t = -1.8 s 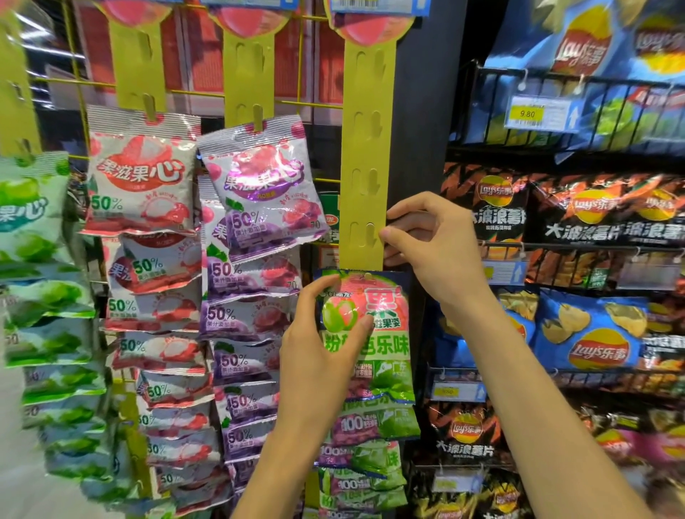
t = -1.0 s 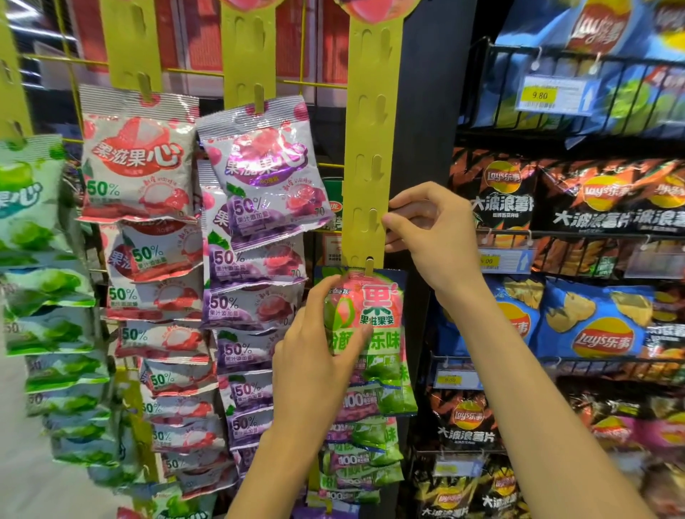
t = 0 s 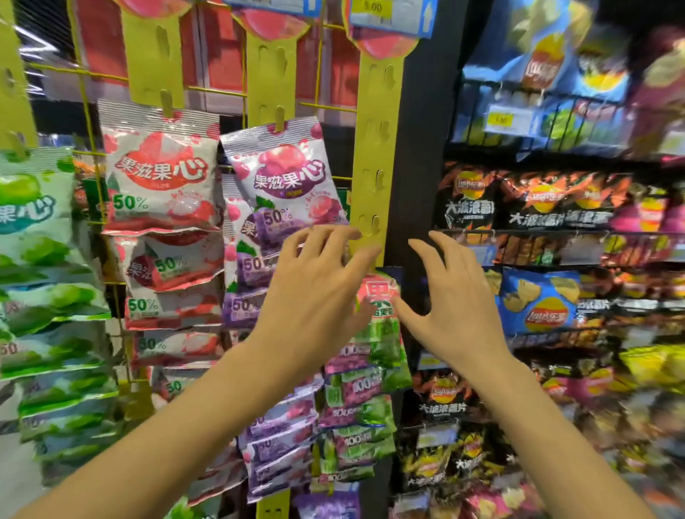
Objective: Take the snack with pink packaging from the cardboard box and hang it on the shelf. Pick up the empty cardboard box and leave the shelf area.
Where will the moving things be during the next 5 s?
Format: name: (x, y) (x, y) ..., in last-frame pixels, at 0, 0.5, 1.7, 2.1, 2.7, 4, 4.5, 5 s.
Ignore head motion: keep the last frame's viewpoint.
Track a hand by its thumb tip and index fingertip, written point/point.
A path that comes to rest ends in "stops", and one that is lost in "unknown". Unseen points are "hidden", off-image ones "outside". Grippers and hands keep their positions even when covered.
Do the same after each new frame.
left hand: (369, 305)/(367, 247) (539, 394)/(538, 334) outside outside outside outside outside outside
right hand: (391, 297)/(413, 241) (593, 395)/(617, 339) outside outside outside outside outside outside

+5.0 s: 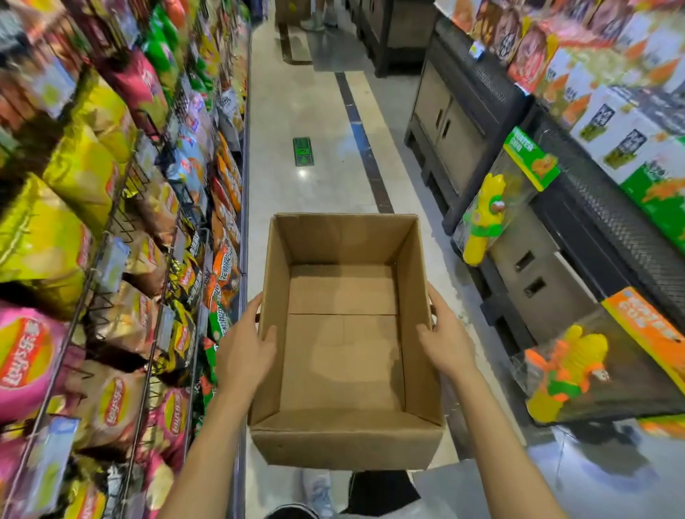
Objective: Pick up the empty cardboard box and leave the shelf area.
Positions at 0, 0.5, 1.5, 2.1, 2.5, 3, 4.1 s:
open brown cardboard box: (346, 338) (339, 221) (328, 76) (361, 34) (366, 17) outside outside
left hand: (274, 323)/(258, 288) (287, 206)/(277, 183) (295, 69)/(293, 58) (334, 26)/(332, 18) (343, 12)/(339, 5) outside outside
right hand: (418, 326)/(416, 278) (394, 214)/(396, 185) (368, 80)/(368, 58) (393, 35)/(394, 19) (392, 11)/(395, 3) outside outside

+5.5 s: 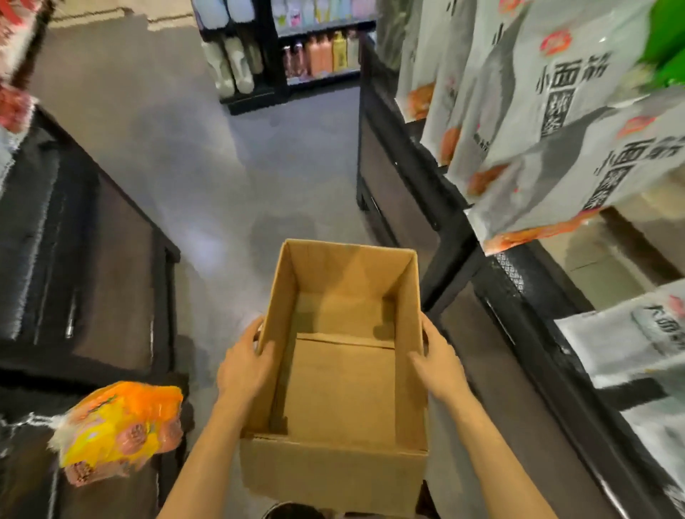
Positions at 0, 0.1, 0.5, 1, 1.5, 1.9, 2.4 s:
open brown cardboard box: (340, 371) (343, 338) (359, 286) (361, 284) (362, 301) (365, 318) (371, 321)
left hand: (274, 339)/(270, 319) (280, 312)/(283, 293) (328, 244)/(336, 234) (339, 250)/(353, 239) (351, 273)/(359, 265) (356, 295)/(362, 287) (356, 301)/(364, 292)
right hand: (403, 340)/(409, 304) (406, 328)/(413, 293) (412, 298)/(427, 279) (394, 298)/(414, 298) (382, 322)/(401, 322) (385, 335)/(399, 334) (389, 338)/(401, 338)

